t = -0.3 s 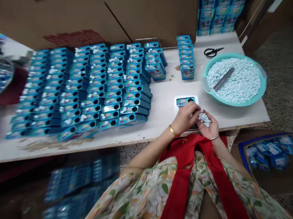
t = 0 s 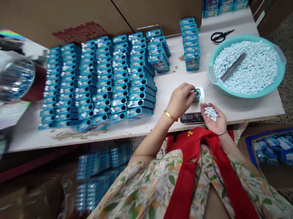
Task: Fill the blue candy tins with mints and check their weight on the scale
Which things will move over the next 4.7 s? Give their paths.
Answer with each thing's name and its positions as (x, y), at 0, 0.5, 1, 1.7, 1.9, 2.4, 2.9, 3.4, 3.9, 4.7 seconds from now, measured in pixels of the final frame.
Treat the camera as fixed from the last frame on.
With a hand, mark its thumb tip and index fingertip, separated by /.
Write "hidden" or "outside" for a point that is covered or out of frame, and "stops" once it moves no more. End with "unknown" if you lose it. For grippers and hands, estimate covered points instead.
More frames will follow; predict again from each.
blue candy tin: (195, 95) (195, 95) (195, 95) (195, 95) (195, 95) (193, 96) (192, 65) stops
blue candy tin: (158, 63) (158, 63) (158, 63) (158, 63) (158, 63) (158, 63) (158, 63) (160, 64) (194, 94) (194, 95)
handful of pale blue mints: (211, 113) (219, 121) (217, 122) (213, 119) (210, 116) (212, 116) (216, 115) (213, 116) (216, 119) (218, 122)
left hand: (194, 91)/(194, 92) (218, 124)/(218, 123) (218, 124)/(217, 124) (211, 117)/(213, 117) (195, 96)/(195, 92) (196, 98)/(195, 87) (194, 69)/(195, 59) (161, 63)/(164, 63) (195, 95)/(194, 96) (214, 116)/(216, 116)
right hand: (213, 107)/(210, 104) (218, 113)/(214, 111) (216, 114)/(213, 111) (211, 110)/(208, 107) (211, 110)/(208, 107) (213, 111)/(211, 107) (218, 111)/(216, 107) (215, 111)/(213, 107) (217, 113)/(213, 109) (218, 114)/(213, 109)

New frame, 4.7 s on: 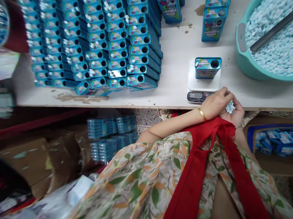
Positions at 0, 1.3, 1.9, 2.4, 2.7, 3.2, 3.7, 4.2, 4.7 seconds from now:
blue candy tin: (207, 67) (207, 67) (209, 56) (215, 31) stops
blue candy tin: (171, 10) (171, 10) (171, 10) (171, 10) (174, 3) (213, 66) (207, 67) stops
handful of pale blue mints: (230, 107) (226, 101) (227, 101) (231, 100) (230, 99) (232, 101) (229, 108) (230, 108) (225, 99)
left hand: (228, 100)/(230, 100) (214, 78)/(218, 60) (214, 61)/(213, 45) (205, 12)/outside outside (214, 68)/(212, 68) (227, 105)/(230, 102) (229, 102)/(229, 103) (229, 77)/(228, 78)
right hand: (232, 98)/(229, 91) (230, 95)/(227, 89) (230, 94)/(228, 89) (235, 94)/(232, 89) (235, 93)/(233, 88) (236, 94)/(234, 89) (231, 98)/(227, 92) (232, 98)/(229, 93) (229, 93)/(227, 88)

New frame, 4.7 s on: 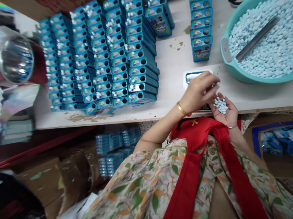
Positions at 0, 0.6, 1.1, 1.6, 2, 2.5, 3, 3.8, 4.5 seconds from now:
blue candy tin: (195, 78) (195, 78) (195, 78) (202, 79) (205, 54) (203, 55) stops
blue candy tin: (158, 20) (158, 20) (158, 20) (158, 20) (158, 20) (161, 14) (158, 24) (169, 78) (169, 78)
small white digital scale: (197, 92) (197, 92) (197, 92) (197, 92) (197, 92) (197, 92) (176, 91) (175, 93) (175, 93)
handful of pale blue mints: (221, 105) (235, 105) (238, 105) (233, 105) (230, 104) (223, 97) (199, 91) (204, 108) (202, 104)
left hand: (218, 86)/(219, 87) (169, 63)/(174, 61) (180, 74)/(180, 75) (202, 89)/(202, 74) (204, 61)/(206, 48) (182, 24)/(178, 16) (167, 26)/(163, 28) (197, 110)/(200, 104) (195, 102)/(199, 100)
right hand: (224, 98)/(221, 94) (241, 98)/(238, 92) (245, 97)/(244, 90) (239, 99)/(235, 94) (234, 98)/(232, 93) (226, 90)/(224, 86) (200, 86)/(197, 83) (203, 99)/(198, 95) (200, 96)/(197, 93)

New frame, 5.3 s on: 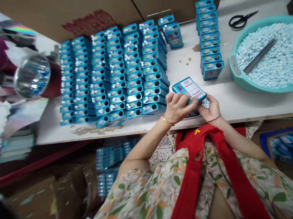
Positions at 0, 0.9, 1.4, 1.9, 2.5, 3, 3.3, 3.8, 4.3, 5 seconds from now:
blue candy tin: (189, 91) (186, 90) (188, 93) (183, 91) (178, 89) (177, 94) (177, 94) (183, 92) (181, 93) (179, 92)
left hand: (190, 100)/(196, 97) (189, 103)/(192, 100) (191, 97)/(186, 88) (187, 94)/(179, 87) (181, 94)/(176, 85) (161, 91)/(160, 81) (156, 89)/(156, 84) (184, 99)/(187, 92) (175, 101)/(178, 93) (167, 107)/(169, 104)
right hand: (203, 92)/(201, 89) (202, 94)/(201, 90) (208, 95)/(207, 92) (288, 45)/(284, 47) (240, 82)/(236, 69) (211, 105)/(210, 105) (214, 104)/(212, 104) (214, 104)/(212, 104) unknown

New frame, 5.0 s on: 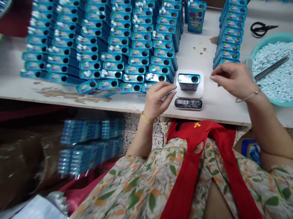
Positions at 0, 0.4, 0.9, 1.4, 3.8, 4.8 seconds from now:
left hand: (175, 93)/(178, 89) (170, 98)/(173, 95) (166, 94)/(169, 93) (188, 91)/(186, 74) (176, 107)/(174, 107) (186, 73)/(185, 74)
right hand: (209, 78)/(213, 77) (183, 74)/(189, 70) unknown

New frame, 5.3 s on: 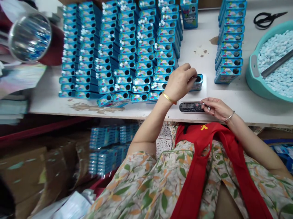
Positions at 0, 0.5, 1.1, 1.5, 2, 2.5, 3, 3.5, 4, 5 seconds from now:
blue candy tin: (196, 82) (196, 84) (226, 84) stops
blue candy tin: (190, 12) (190, 12) (190, 12) (194, 15) (195, 82) stops
few pale blue mints: (206, 107) (215, 111) (226, 110) (225, 112) (226, 110) (226, 115) (216, 80) (220, 93) (224, 103) hidden
left hand: (197, 77)/(197, 78) (202, 90)/(201, 78) (224, 57)/(224, 41) (196, 18)/(196, 14) (196, 84)/(193, 84) (171, 90)/(169, 90) (174, 99)/(173, 98) (176, 99)/(175, 98) (172, 97)/(172, 97) (189, 78)/(186, 80)
right hand: (202, 102)/(201, 104) (214, 104)/(210, 107) (226, 105)/(220, 108) (224, 104)/(219, 109) (225, 104)/(220, 107) (222, 112)/(221, 111) (204, 85)/(204, 84) (192, 79)/(196, 76) (220, 103)/(222, 100) (215, 112)/(214, 112)

